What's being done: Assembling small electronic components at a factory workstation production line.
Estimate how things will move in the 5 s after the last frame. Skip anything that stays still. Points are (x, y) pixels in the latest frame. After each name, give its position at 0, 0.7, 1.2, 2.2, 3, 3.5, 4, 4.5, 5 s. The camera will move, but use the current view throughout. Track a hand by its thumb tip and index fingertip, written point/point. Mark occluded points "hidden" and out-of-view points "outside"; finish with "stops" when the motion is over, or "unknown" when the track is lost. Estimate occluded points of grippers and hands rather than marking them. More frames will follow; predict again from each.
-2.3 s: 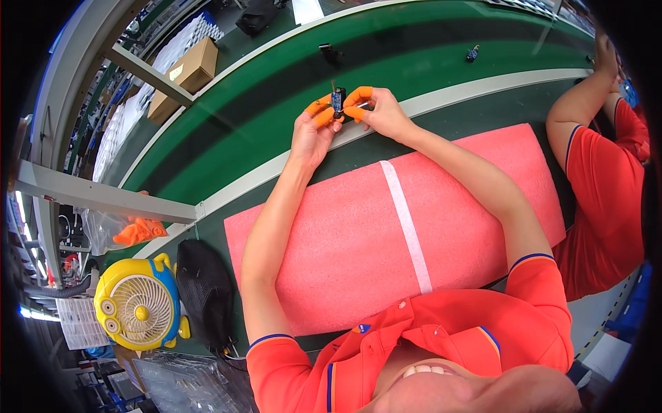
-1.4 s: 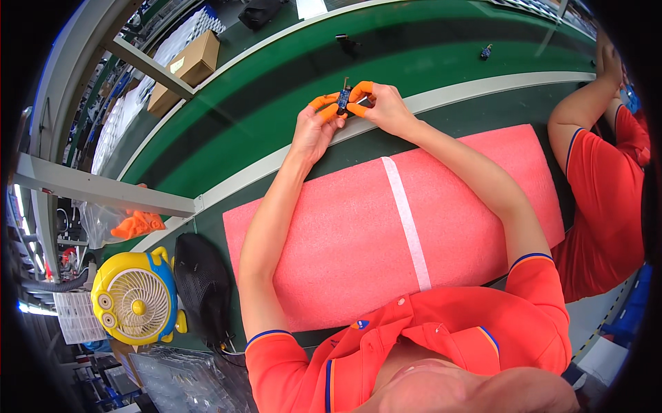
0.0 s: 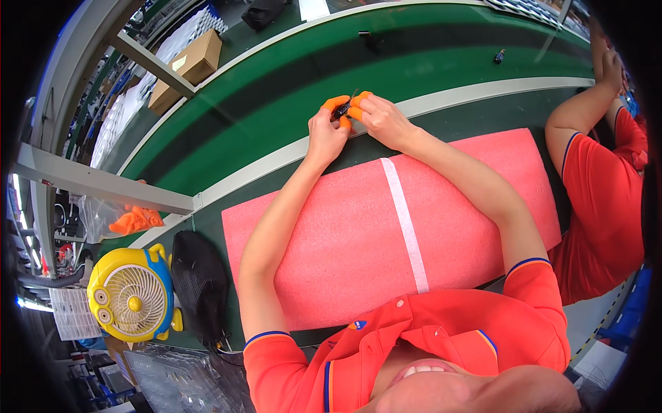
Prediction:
small blue and black circuit board assembly: (340, 110) (344, 107) (352, 107) (362, 98) (350, 97) (306, 93) (303, 94) (308, 89) (364, 70)
left hand: (347, 118)/(345, 99) (346, 113)/(339, 96) (346, 115)/(340, 85) (319, 106)/(321, 97) (328, 104)/(331, 98) (288, 97)/(274, 86) (341, 121)/(341, 106) (324, 111)/(320, 95) (323, 112)/(317, 90)
right hand: (359, 120)/(357, 115) (353, 119)/(348, 93) (350, 118)/(347, 99) (351, 104)/(348, 92) (350, 105)/(348, 92) (356, 92)/(357, 77) (349, 119)/(341, 100) (353, 113)/(346, 99) (353, 113)/(345, 101)

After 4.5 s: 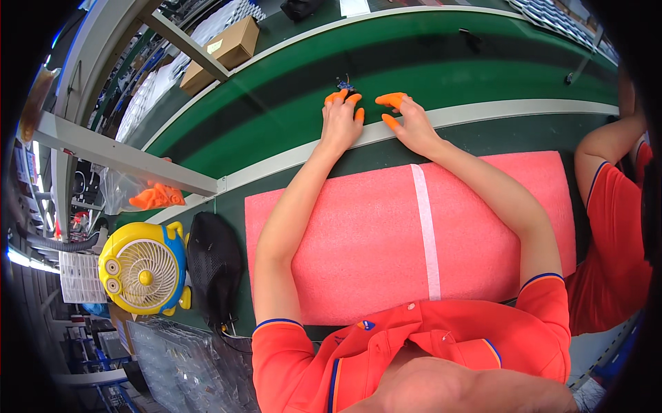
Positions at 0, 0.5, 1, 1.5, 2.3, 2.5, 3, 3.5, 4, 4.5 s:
small blue and black circuit board assembly: (345, 88) (404, 76) stops
left hand: (358, 110)/(356, 93) (358, 111)/(354, 88) (373, 115)/(373, 90) (376, 119)/(382, 96) (372, 120)/(383, 95) (373, 121)/(382, 97) (367, 111)/(371, 87) (359, 99)/(364, 80) (345, 97)/(355, 76) (336, 97)/(345, 84)
right hand: (388, 116)/(381, 101) (388, 116)/(380, 103) (387, 117)/(379, 84) (385, 124)/(377, 87) (387, 134)/(366, 101) (389, 139)/(367, 108) (392, 109)/(390, 82) (388, 111)/(386, 91) (379, 118)/(376, 111) (366, 117)/(361, 105)

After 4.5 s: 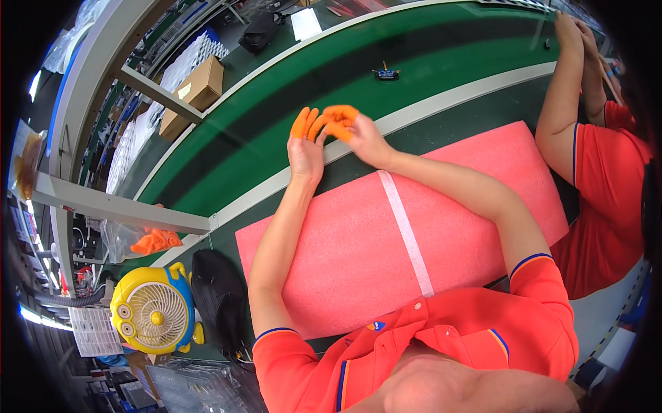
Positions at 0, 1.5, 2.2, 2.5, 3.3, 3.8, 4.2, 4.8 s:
left hand: (301, 122)/(308, 108) (318, 124)/(314, 121) (307, 128)/(304, 120) (315, 124)/(314, 116) (328, 129)/(324, 118) (333, 131)/(326, 121) stops
right hand: (332, 134)/(326, 124) (322, 110)/(306, 101) (339, 90)/(317, 95) (334, 99)/(314, 101) (326, 112)/(316, 118) (330, 117)/(317, 118) (328, 118)/(315, 121) (327, 120)/(315, 124)

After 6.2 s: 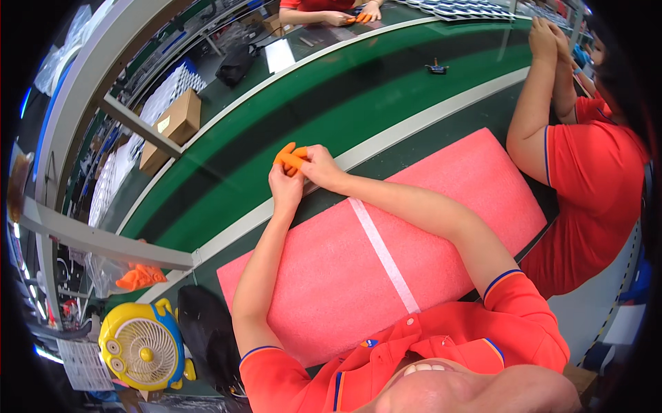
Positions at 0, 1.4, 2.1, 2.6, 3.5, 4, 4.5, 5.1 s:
left hand: (303, 165)/(293, 146) (268, 155)/(258, 140) (240, 171)/(233, 165) (238, 171)/(231, 165) (235, 175)/(226, 166) (230, 175)/(220, 165) (222, 176)/(223, 165) (225, 180)/(231, 173)
right hand: (291, 161)/(287, 158) (307, 144)/(304, 131) (312, 154)/(305, 144) (310, 158)/(304, 149) (304, 163)/(300, 157) (305, 162)/(298, 159) (311, 167)/(308, 170) (304, 175)/(305, 177)

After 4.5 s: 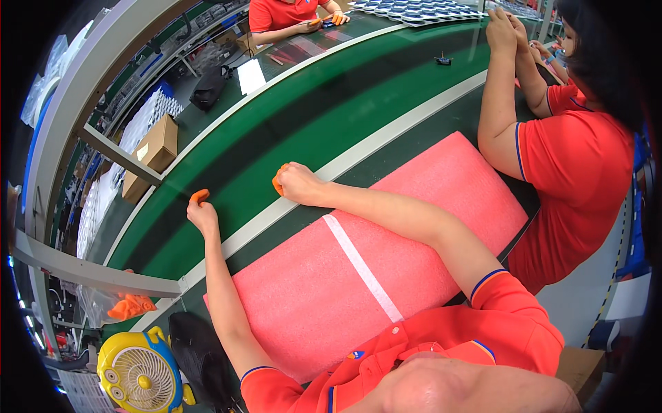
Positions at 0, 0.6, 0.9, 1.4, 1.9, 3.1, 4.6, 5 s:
left hand: (202, 202)/(202, 191) (204, 205)/(210, 198) (198, 205)/(195, 195) (193, 210)/(180, 204) (188, 220)/(180, 217) (184, 216)/(181, 212) (192, 210)/(188, 206) (193, 210)/(189, 205)
right hand: (287, 188)/(284, 191) (281, 196)/(282, 198) (281, 198)/(280, 201) (269, 203)/(261, 191) (271, 202)/(265, 191) (275, 200)/(271, 199) stops

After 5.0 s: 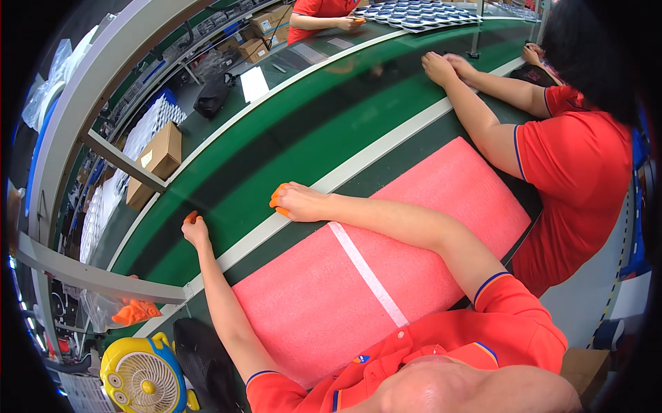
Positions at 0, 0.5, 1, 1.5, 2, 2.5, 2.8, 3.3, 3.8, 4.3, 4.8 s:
left hand: (197, 217)/(193, 212) (199, 216)/(196, 210) (197, 213)/(195, 207) (192, 217)/(191, 210) (189, 216)/(192, 209) (188, 223)/(190, 213) (184, 225)/(184, 216) stops

